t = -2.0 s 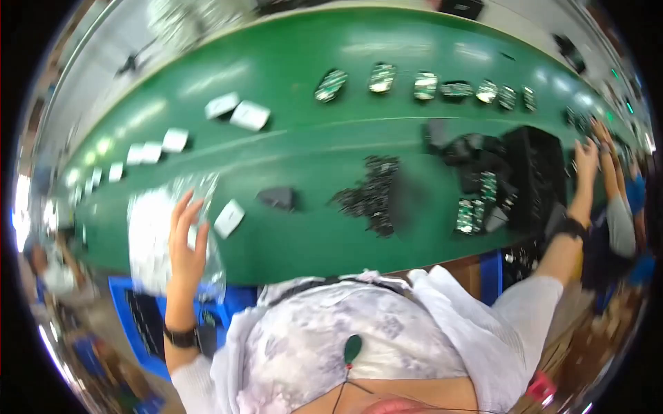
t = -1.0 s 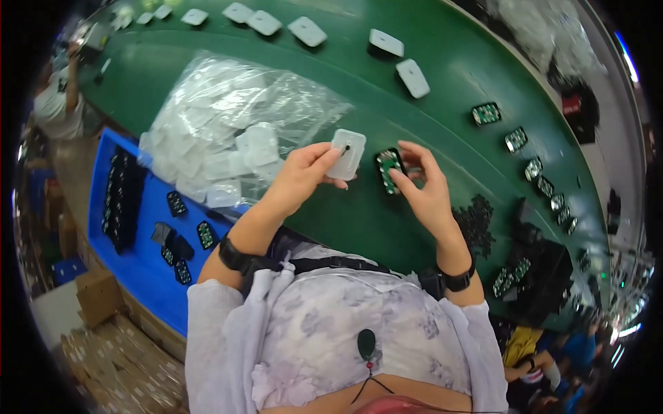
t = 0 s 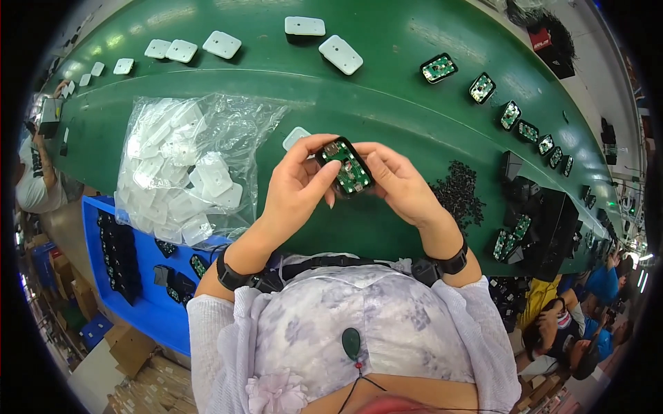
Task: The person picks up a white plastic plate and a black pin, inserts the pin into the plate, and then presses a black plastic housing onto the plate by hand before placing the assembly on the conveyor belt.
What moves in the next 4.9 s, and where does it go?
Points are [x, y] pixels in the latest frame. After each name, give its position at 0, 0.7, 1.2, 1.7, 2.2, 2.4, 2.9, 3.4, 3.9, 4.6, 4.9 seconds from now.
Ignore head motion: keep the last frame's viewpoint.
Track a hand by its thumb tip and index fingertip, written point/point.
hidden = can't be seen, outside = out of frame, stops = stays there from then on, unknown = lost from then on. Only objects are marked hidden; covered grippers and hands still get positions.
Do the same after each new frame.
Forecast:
white plastic plate: [297, 139] [331, 155] [337, 160] [343, 166] [353, 176] [380, 196] [376, 131] [371, 91] [368, 64] stops
black housing with circuit board: [345, 167] [375, 142] [325, 158] [334, 157] [340, 159] [374, 175] [498, 362] [533, 324] [355, 60] [363, 73] [363, 73]
white plastic plate: hidden hidden hidden hidden hidden hidden hidden hidden hidden [213, 168] [227, 188]
left hand: [334, 164]/[336, 138] [311, 167]/[321, 127] [293, 167]/[318, 138] [310, 167]/[324, 137] [338, 190]/[338, 181] [373, 217]/[367, 187] [470, 342]/[474, 308] [486, 309]/[514, 259] [299, 194]/[298, 173] [212, 178]/[200, 169] [216, 194]/[203, 176]
right hand: [368, 155]/[345, 151] [385, 159]/[387, 128] [344, 172]/[330, 146] [350, 163]/[337, 136] [358, 176]/[358, 138] [400, 192]/[414, 147] [531, 306]/[580, 257] [557, 264]/[593, 262] [377, 58]/[369, 44] [447, 63]/[448, 56] [453, 111]/[452, 104]

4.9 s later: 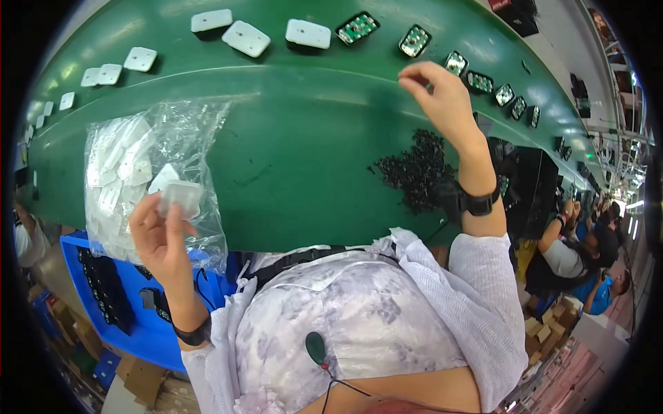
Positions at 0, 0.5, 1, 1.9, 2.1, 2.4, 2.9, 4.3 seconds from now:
white plastic plate: [181, 199] [304, 183] [304, 183] [299, 169] [299, 169] [295, 172] [303, 177] [280, 137]
black housing with circuit board: [357, 28] [357, 28] [357, 28] hidden hidden hidden hidden [318, 24]
small black pin: hidden hidden [313, 179] [296, 180] [296, 181] [291, 182] [299, 184] hidden
left hand: [171, 207]/[155, 191] [295, 188]/[289, 165] [297, 188]/[300, 173] [295, 190]/[293, 177] [294, 189]/[295, 180] [289, 187]/[289, 183] [291, 189]/[292, 183] [280, 120]/[279, 111]
right hand: [409, 78]/[407, 70] [370, 169]/[375, 163] [324, 179]/[314, 159] [306, 183]/[313, 180] [305, 182]/[313, 178] [300, 184]/[308, 180] [319, 183]/[326, 154] [342, 34]/[327, 12]

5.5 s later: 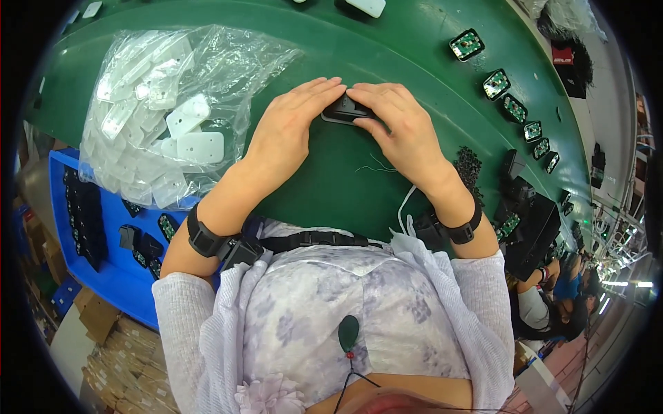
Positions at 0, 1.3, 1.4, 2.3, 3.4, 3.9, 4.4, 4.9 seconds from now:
white plastic plate: [334, 119] [379, 134] [385, 142] [401, 28] [379, 18] stops
black housing with circuit board: [348, 108] [367, 113] [377, 116] [387, 18] [380, 26] stops
white plastic plate: [189, 115] [189, 115] [189, 115] [197, 113] [287, 117] [356, 167] [350, 168] [356, 168]
left hand: [304, 113]/[339, 86] [359, 146]/[359, 136] [366, 155]/[366, 141] [169, 141]/[179, 111] [274, 139]/[283, 122] [347, 166]/[349, 172] [342, 162]/[355, 140] [350, 165]/[358, 149]
right hand: [362, 121]/[355, 91] [382, 135]/[385, 94] [385, 145]/[394, 101] [400, 23]/[389, 4] [427, 162]/[431, 158] [429, 160]/[430, 157] [423, 153]/[427, 146] [391, 155]/[391, 141]

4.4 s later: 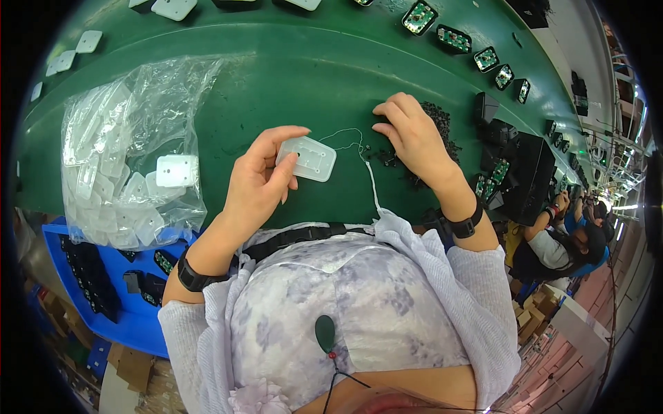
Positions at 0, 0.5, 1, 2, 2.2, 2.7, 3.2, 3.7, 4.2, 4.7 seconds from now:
white plastic plate: [307, 158] [311, 158] [302, 151] [297, 138] [303, 144] [298, 132] [289, 123] [298, 135] [289, 128] [269, 109]
small black pin: hidden [329, 131] [303, 140] [298, 141] [302, 147] [297, 135] [290, 132] [296, 141] [282, 125] [267, 110]
left hand: [294, 155]/[302, 129] [303, 155]/[306, 137] [295, 151]/[297, 131] [289, 146]/[288, 144] [292, 148]/[291, 145] [287, 140]/[286, 137] [283, 137]/[281, 135] [286, 143]/[285, 137] [258, 121]/[269, 116] [273, 118]/[256, 86]
right hand: [382, 122]/[384, 113] [340, 133]/[337, 119] [316, 148]/[319, 140] [307, 144]/[320, 128] [311, 142]/[322, 116] [304, 141]/[318, 123] [299, 137]/[303, 127] [305, 142]/[314, 113] [308, 107]/[309, 91] outside

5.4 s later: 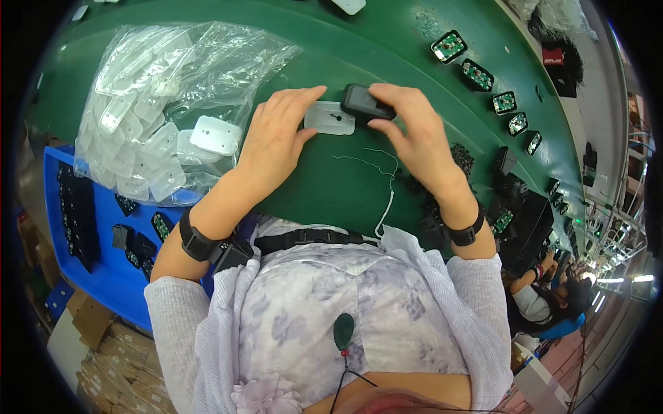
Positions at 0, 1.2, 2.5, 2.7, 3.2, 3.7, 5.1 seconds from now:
white plastic plate: [329, 118] hidden [407, 35] [386, 27] [356, 16] stops
black housing with circuit board: [368, 103] [339, 109] [402, 17] [384, 18] [347, 24] stops
white plastic plate: [215, 136] [215, 136] [215, 136] [226, 133] [221, 102] [358, 155] [360, 151]
left hand: [305, 129]/[322, 90] [318, 127]/[319, 95] [189, 148]/[209, 119] [192, 148]/[208, 120] [200, 129]/[207, 109] [340, 152]/[347, 148] [350, 159]/[353, 148]
right hand: [377, 124]/[375, 92] [349, 112]/[344, 87] [413, 25]/[412, 5] [385, 21]/[384, 10] [445, 145]/[446, 138] [427, 166]/[428, 159] [366, 157]/[370, 151]

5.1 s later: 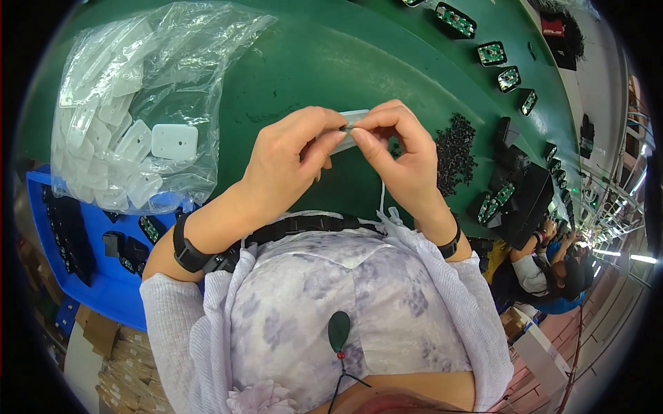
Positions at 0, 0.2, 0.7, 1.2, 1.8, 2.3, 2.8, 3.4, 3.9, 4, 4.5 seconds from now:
white plastic plate: [349, 128] [349, 117] [350, 116] [356, 132] [306, 89] [327, 89] hidden hidden [362, 99] [363, 100] [376, 17]
black housing with circuit board: [412, 2] hidden hidden hidden outside [404, 53] [332, 100] [337, 91] [346, 75] [349, 77] outside
small black pin: [346, 128] [346, 123] [340, 126] [321, 105] [298, 82] [331, 89] hidden hidden hidden hidden hidden
left hand: [337, 137]/[340, 125] [336, 131]/[339, 115] [337, 130]/[334, 126] [338, 137]/[336, 134] [297, 63]/[305, 61] [304, 116]/[317, 67] [285, 106]/[320, 71] [294, 116]/[324, 75] [342, 111]/[333, 103] [344, 116]/[336, 106] [308, 122]/[307, 93]
right hand: [357, 134]/[361, 127] [358, 134]/[363, 129] [347, 134]/[357, 134] [351, 139]/[365, 129] outside [408, 62]/[417, 31] [353, 114]/[339, 81] [350, 109]/[338, 71] [364, 94]/[365, 56] [364, 96]/[367, 60] [377, 15]/outside

